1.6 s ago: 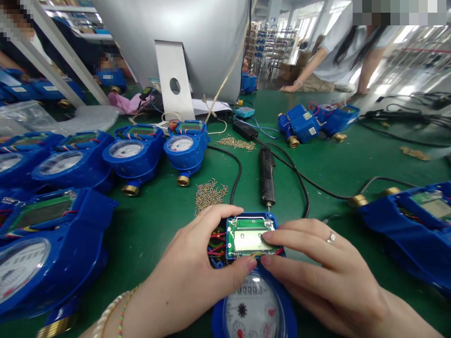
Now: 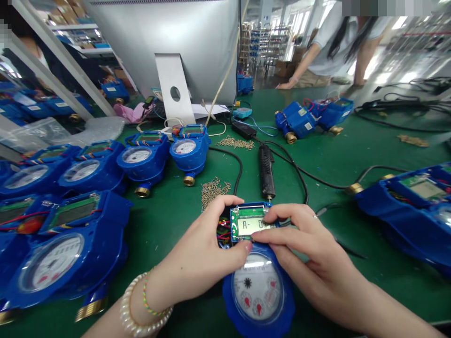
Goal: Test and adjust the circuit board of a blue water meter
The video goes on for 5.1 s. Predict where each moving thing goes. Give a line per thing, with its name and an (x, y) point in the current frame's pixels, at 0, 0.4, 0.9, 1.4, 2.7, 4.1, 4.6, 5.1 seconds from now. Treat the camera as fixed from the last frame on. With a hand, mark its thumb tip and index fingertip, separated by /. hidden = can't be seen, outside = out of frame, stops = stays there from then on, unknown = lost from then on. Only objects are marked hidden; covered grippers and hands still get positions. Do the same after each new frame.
right hand: (277, 241)/(254, 237) (277, 242)/(255, 239) (277, 241)/(255, 233) (275, 242)/(253, 231) (267, 238)/(266, 236) (273, 242)/(260, 237) (274, 240)/(256, 238) (274, 244)/(253, 237)

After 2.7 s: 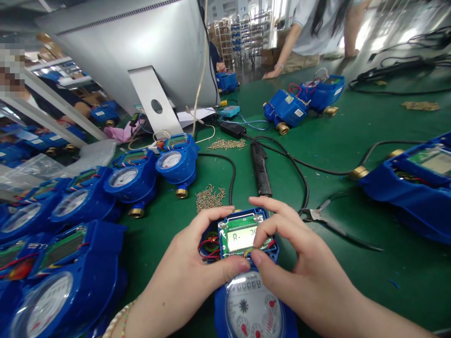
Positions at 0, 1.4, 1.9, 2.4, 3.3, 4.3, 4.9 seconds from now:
left hand: (248, 255)/(231, 214) (241, 253)/(234, 214) (242, 254)/(234, 214) (243, 257)/(234, 211) (244, 263)/(239, 220) (241, 259)/(229, 221) (244, 260)/(231, 221)
right hand: (259, 250)/(257, 249) (266, 254)/(250, 251) (267, 252)/(245, 252) (268, 256)/(244, 252) (280, 244)/(263, 212) (281, 249)/(256, 220) (293, 254)/(283, 259)

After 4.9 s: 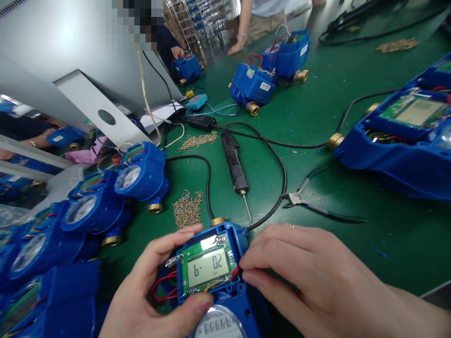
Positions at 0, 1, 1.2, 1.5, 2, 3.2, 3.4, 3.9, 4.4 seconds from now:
blue water meter with open LCD circuit board: (215, 302) (208, 311) (208, 313) (209, 311) (213, 311) (215, 319) (212, 317) (210, 308) (204, 290)
black corded electric screwdriver: (235, 161) (235, 161) (235, 161) (235, 161) (235, 161) (235, 161) (235, 161) (233, 161) (207, 71)
left hand: (210, 278)/(192, 236) (207, 282)/(202, 237) (202, 283)/(230, 277) (203, 281)/(236, 276) (202, 282)/(236, 279) (206, 279)/(213, 248) (211, 277)/(192, 214) (214, 295)/(202, 231) (213, 303)/(198, 236)
right hand: (251, 269)/(244, 273) (238, 255)/(214, 234) (240, 257)/(213, 235) (244, 256)/(215, 234) (254, 262)/(221, 234) (228, 270)/(218, 227) (224, 273)/(215, 226) (221, 159)/(242, 138) (222, 62)/(210, 76)

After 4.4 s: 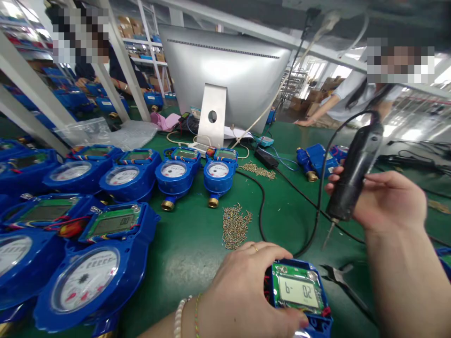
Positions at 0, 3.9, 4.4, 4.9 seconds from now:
blue water meter with open LCD circuit board: (297, 313) outside outside (296, 334)
black corded electric screwdriver: (355, 169) hidden hidden (405, 192)
left hand: (305, 329)/(298, 263) (308, 325)/(300, 263) (308, 323)/(299, 263) (296, 298)/(283, 235)

